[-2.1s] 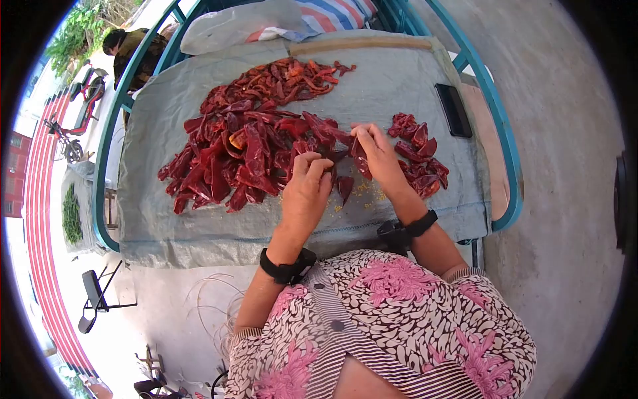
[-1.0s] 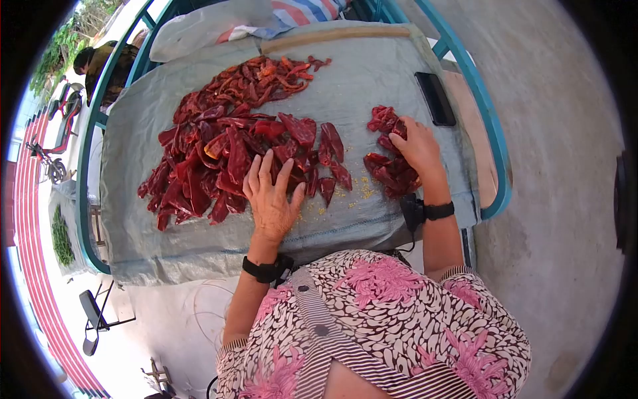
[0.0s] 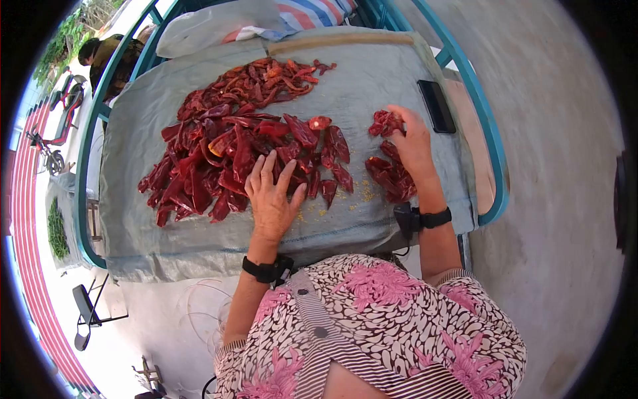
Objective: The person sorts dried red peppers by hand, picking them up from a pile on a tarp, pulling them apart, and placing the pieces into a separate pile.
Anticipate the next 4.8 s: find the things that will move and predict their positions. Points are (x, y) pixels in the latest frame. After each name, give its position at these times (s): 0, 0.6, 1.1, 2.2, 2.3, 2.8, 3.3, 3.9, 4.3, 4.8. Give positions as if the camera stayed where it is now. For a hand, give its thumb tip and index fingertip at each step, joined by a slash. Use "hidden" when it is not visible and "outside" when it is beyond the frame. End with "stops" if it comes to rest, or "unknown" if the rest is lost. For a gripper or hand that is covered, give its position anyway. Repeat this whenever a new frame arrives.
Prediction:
tapered dark red pepper: (319, 123) (306, 103) stops
narrow wrinkled red pepper: (385, 123) (372, 118) (342, 111) hidden hidden hidden hidden hidden hidden hidden
left hand: (301, 185)/(292, 161) (299, 185)/(290, 160) (297, 186)/(289, 162) (295, 183)/(288, 159) (296, 182)/(289, 158) (289, 174)/(289, 154) (347, 162)/(351, 145) (329, 156)/(334, 137) (307, 148)/(314, 128) (328, 159)/(337, 146)
right hand: (395, 133)/(388, 107) (390, 123)/(374, 111) (363, 120)/(351, 110) (387, 156)/(382, 135) (382, 148)/(382, 125) (368, 168)/(370, 151) (345, 162)/(343, 148) (355, 149)/(357, 135) (399, 172)/(422, 158) (398, 165)/(399, 151)

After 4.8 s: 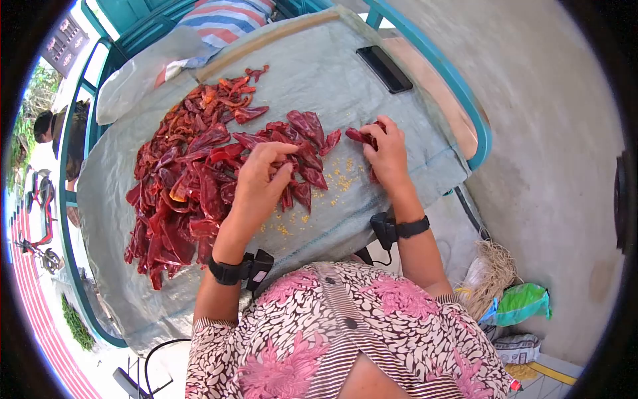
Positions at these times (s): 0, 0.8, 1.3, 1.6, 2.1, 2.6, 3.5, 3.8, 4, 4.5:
thin pale red pepper: hidden hidden hidden hidden (275, 158) (268, 137) (293, 151) stops
curved dark red pepper: hidden (383, 138) (383, 138) (383, 138) (374, 133) (360, 125) (331, 136) stops
small oval red pepper: hidden hidden hidden hidden hidden hidden hidden (326, 120) (321, 104) (343, 101)
left hand: (288, 169)/(294, 151) (264, 156)/(259, 142) (313, 175)/(294, 135) (317, 180)/(294, 140) (282, 177)/(277, 154) (272, 160)/(263, 137) (287, 166)/(277, 144) stops
right hand: (367, 145)/(363, 129) (340, 151)/(337, 136) (314, 123)/(304, 114) (309, 129)/(296, 117) (368, 133)/(374, 112) (361, 129)/(368, 107) (311, 134)/(321, 100) (317, 131)/(320, 114) (322, 117)/(323, 100) (364, 101)/(370, 84)

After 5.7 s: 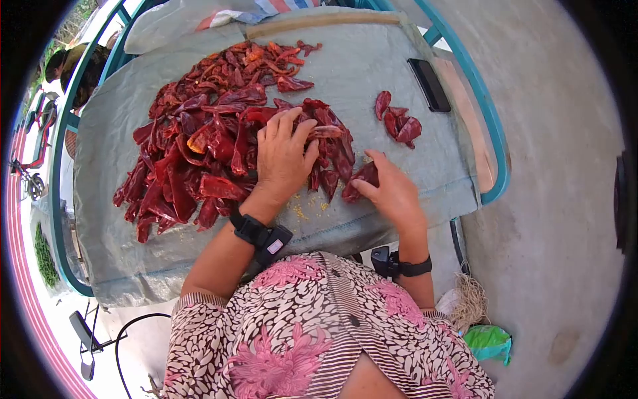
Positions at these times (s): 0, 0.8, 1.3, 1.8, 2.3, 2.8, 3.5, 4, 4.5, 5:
thin pale red pepper: (325, 132) (327, 130) (328, 128) (312, 116) (313, 117) (314, 118) (316, 118) (316, 119) (332, 115) (346, 113)
short red pepper piece: hidden hidden hidden (329, 97) (329, 97) (329, 97) (331, 76) (332, 63) (350, 74) (350, 74)
left hand: (312, 144)/(313, 120) (315, 142)/(314, 121) (316, 139)/(312, 121) (304, 128)/(301, 115) (305, 129)/(301, 116) (306, 129)/(302, 115) (306, 131)/(304, 117) (307, 131)/(303, 118) (316, 137)/(307, 117) (325, 157)/(317, 131)
right hand: (357, 181)/(370, 155) (341, 146)/(355, 135) (396, 117)/(408, 101) (335, 134)/(341, 111) (368, 112)/(378, 92) (354, 103)/(356, 87) (322, 98)/(316, 79) (332, 93)/(330, 77) (349, 111)/(346, 103) (345, 169)/(346, 149)

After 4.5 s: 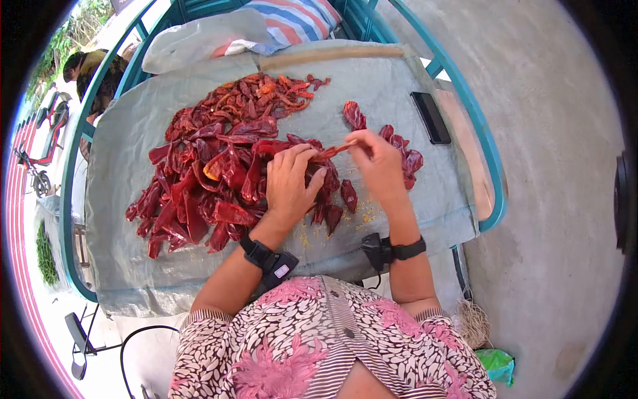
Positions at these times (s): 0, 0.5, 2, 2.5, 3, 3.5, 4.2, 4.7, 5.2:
thin pale red pepper: (336, 151) (349, 149) hidden hidden hidden hidden hidden hidden hidden
left hand: (321, 171)/(314, 153) (329, 190)/(322, 166) (311, 176)/(303, 171) (311, 177)/(303, 172) (311, 176)/(304, 171) (310, 174)/(303, 170) (303, 165)/(301, 164) (286, 159)/(291, 146) (281, 162)/(278, 140)
right hand: (351, 148)/(349, 140) (347, 201)/(348, 182) (319, 149)/(329, 130) (337, 155)/(322, 132) (362, 147)/(363, 135) (345, 151)/(342, 137) (313, 181)/(314, 154) (340, 159)/(345, 136) (306, 162)/(303, 155)

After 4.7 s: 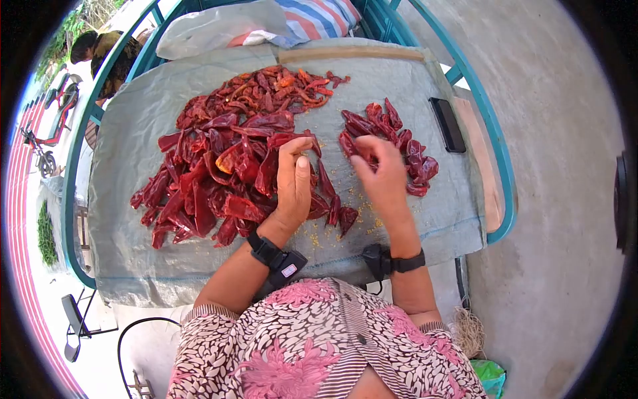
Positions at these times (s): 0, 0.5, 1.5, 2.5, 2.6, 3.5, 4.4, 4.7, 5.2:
left hand: (304, 157)/(309, 144) (297, 159)/(296, 136) (294, 157)/(305, 137) (300, 199)/(306, 180) (301, 196)/(307, 178) (325, 183)/(338, 164) (271, 183)/(273, 171) (316, 224)/(324, 200) (267, 213)/(244, 181)
right hand: (358, 160)/(364, 138) (322, 160)/(319, 153) (359, 208)/(359, 189) (351, 192)/(353, 172) (359, 188)/(361, 167) (355, 180)/(361, 155) (330, 183)/(326, 158) (356, 172)/(361, 144) (258, 179)/(261, 141)

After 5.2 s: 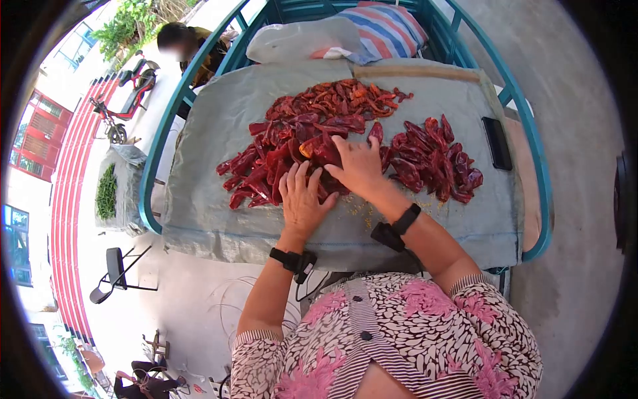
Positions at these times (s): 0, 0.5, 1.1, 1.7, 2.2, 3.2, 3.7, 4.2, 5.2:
red pepper with yellow end: (311, 147) (311, 147) (311, 147) (311, 147) (311, 147) (315, 147) (321, 149) (390, 126) (406, 123)
glossy dark red pepper: hidden (333, 157) (346, 159) (346, 159) (346, 138) hidden hidden hidden hidden
left hand: (333, 196)/(319, 166) (331, 191)/(312, 159) (329, 192)/(323, 172) (332, 192)/(325, 172) (333, 192)/(324, 172) (332, 192)/(323, 172) (331, 192)/(322, 173) (329, 192)/(323, 173) (328, 190)/(325, 178)
right hand: (330, 168)/(336, 137) (354, 162)/(356, 139) (380, 163)/(382, 140) (375, 147)/(378, 123) (349, 147)/(348, 124) (334, 148)/(315, 124) (340, 144)/(328, 129) (398, 139)/(398, 118) (403, 139)/(408, 129)

